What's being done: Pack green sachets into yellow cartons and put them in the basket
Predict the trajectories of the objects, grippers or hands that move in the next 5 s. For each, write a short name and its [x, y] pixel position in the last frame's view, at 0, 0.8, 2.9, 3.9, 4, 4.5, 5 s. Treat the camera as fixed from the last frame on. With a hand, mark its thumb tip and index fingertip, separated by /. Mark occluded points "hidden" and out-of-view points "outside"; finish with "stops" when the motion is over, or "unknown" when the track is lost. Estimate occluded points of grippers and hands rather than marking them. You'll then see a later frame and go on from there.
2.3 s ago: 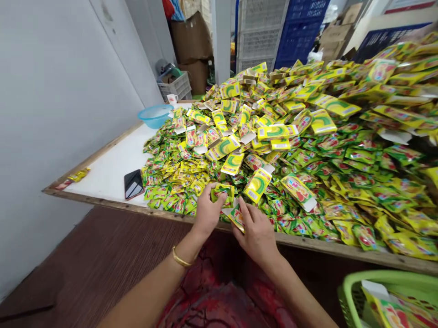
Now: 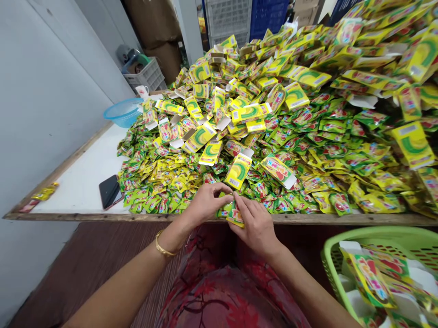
yellow carton: [238, 170] [238, 170] [238, 170] [262, 178] [260, 189] [240, 201] [233, 200]
bunch of green sachets: [225, 202] [233, 198] hidden hidden hidden hidden hidden
left hand: [230, 199]/[233, 196] [232, 204]/[226, 210] [207, 183]/[211, 180] [168, 181]/[173, 178] [176, 183]/[180, 182] [198, 192]/[201, 186] [194, 193]/[192, 194]
right hand: [229, 216]/[233, 192] [233, 215]/[239, 190] [340, 235]/[354, 210] [268, 173]/[260, 168] [266, 181]/[257, 179] [241, 199]/[242, 184] [232, 205]/[229, 188]

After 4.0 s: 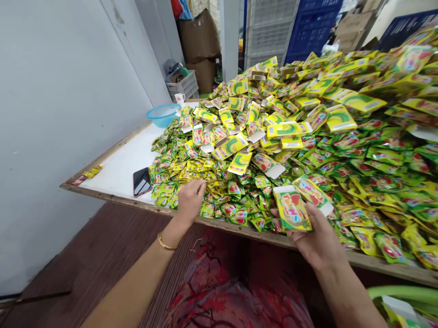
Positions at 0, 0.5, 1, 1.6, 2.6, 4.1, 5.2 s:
yellow carton: [293, 210] [267, 217] [260, 214] [253, 221] [257, 225] [264, 231] [358, 282]
bunch of green sachets: hidden [223, 195] [223, 201] [241, 199] [247, 211] [257, 216] hidden
left hand: [205, 185]/[208, 185] [222, 198]/[225, 193] [223, 198]/[219, 198] [248, 201]/[246, 201] [248, 211]/[250, 214] [256, 223]/[248, 228] [290, 243]/[293, 247]
right hand: [303, 202]/[289, 198] [268, 215]/[271, 200] [258, 219]/[258, 201] [252, 225]/[255, 202] [256, 229]/[255, 206] [262, 237]/[264, 210] [350, 287]/[367, 259]

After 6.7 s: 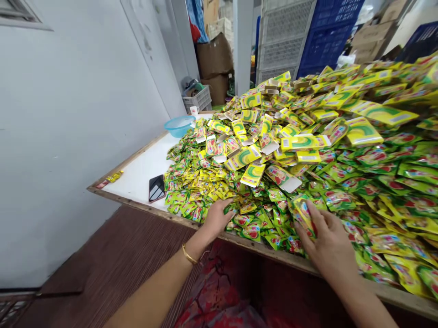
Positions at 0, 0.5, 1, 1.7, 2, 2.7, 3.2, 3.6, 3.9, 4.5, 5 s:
yellow carton: [305, 215] [295, 223] [289, 222] [288, 229] [286, 236] [286, 240] [296, 233] [298, 238] [298, 238] [281, 238] [272, 243]
bunch of green sachets: hidden hidden [221, 174] [229, 214] [236, 222] [240, 224] [251, 225] [264, 229] [260, 240] [259, 214] [260, 214]
left hand: [231, 213]/[233, 201] [225, 171]/[216, 175] [224, 174]/[216, 175] [232, 213]/[233, 208] [238, 221]/[238, 214] [244, 219]/[242, 217] [255, 221]/[254, 218] [263, 227]/[259, 217] [266, 237]/[261, 239] [266, 211]/[260, 215] [264, 211]/[260, 214]
right hand: [299, 222]/[309, 200] [285, 228]/[296, 207] [285, 231]/[294, 208] [290, 232]/[304, 218] [289, 243]/[296, 224] [283, 223]/[276, 220] [282, 224]/[283, 215] [264, 235]/[266, 233] [265, 236]/[260, 241] [277, 243]/[276, 218] [263, 246]/[273, 218]

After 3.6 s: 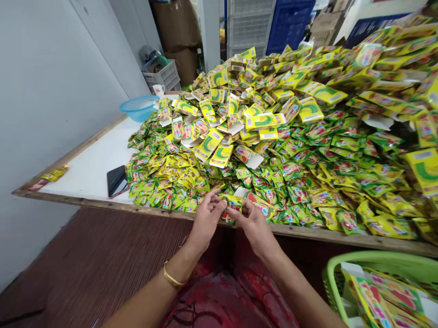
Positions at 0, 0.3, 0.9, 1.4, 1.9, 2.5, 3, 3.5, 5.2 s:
yellow carton: [258, 205] [258, 205] [244, 209] [236, 215] [241, 211] [238, 215] [241, 215] [239, 215] hidden
bunch of green sachets: [231, 204] [228, 214] [227, 191] [227, 191] [229, 198] [228, 207] [232, 203] hidden hidden
left hand: [229, 202]/[227, 194] [231, 210]/[229, 214] [232, 187]/[228, 192] [231, 188]/[227, 191] [232, 195]/[231, 189] [229, 197]/[235, 202] [234, 204]/[235, 198] [229, 206]/[231, 196] [198, 175]/[202, 169]
right hand: [229, 209]/[233, 207] [231, 210]/[228, 215] [244, 214]/[242, 192] [231, 219]/[238, 193] [238, 216]/[241, 191] [235, 219]/[237, 194] [235, 219]/[239, 196] [235, 220]/[238, 198] [304, 219]/[306, 199]

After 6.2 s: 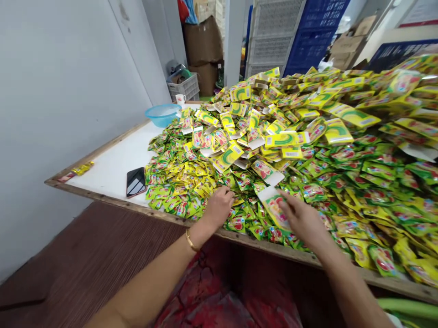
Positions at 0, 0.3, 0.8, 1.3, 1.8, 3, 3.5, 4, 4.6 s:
yellow carton: [275, 207] [267, 214] [255, 216] [246, 219] [246, 223] [245, 233] [246, 232] [242, 237] [250, 236]
bunch of green sachets: hidden hidden [230, 194] [238, 200] [233, 206] [236, 216] [237, 216] [234, 222] [245, 226]
left hand: [232, 199]/[234, 200] [240, 207]/[235, 200] [227, 195]/[228, 194] [242, 205]/[240, 199] [233, 205]/[233, 208] [244, 215]/[247, 209] [239, 223]/[248, 209] [239, 221]/[242, 225] [248, 228]/[253, 220]
right hand: [282, 201]/[277, 192] [262, 220]/[271, 199] [253, 222]/[257, 201] [243, 222]/[248, 202] [243, 225]/[248, 204] [241, 233]/[246, 210] [242, 233]/[245, 209] [239, 237]/[242, 212] [245, 237]/[256, 213]

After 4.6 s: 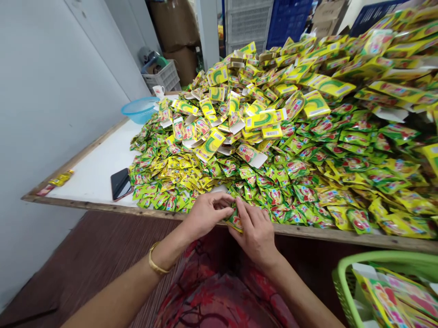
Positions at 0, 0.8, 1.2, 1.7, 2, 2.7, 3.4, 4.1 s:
yellow carton: [235, 219] [253, 221] [249, 222] [244, 220] [247, 215] [245, 217] [244, 208] [236, 211]
bunch of green sachets: [230, 210] [250, 217] [247, 217] hidden hidden hidden hidden hidden
green sachet: hidden hidden hidden hidden hidden hidden [189, 200] [221, 200]
left hand: [233, 211]/[237, 203] [245, 236]/[251, 237] [237, 221]/[240, 222] [224, 209]/[230, 214] [208, 189]/[208, 193] [226, 202]/[227, 205] [196, 196]/[187, 197] [225, 198]/[225, 198]
right hand: [231, 220]/[238, 196] [242, 225]/[272, 206] [237, 226]/[264, 205] [235, 222]/[258, 199] [239, 219]/[259, 195] [237, 219]/[255, 195] [233, 213]/[259, 190] [230, 214]/[249, 191]

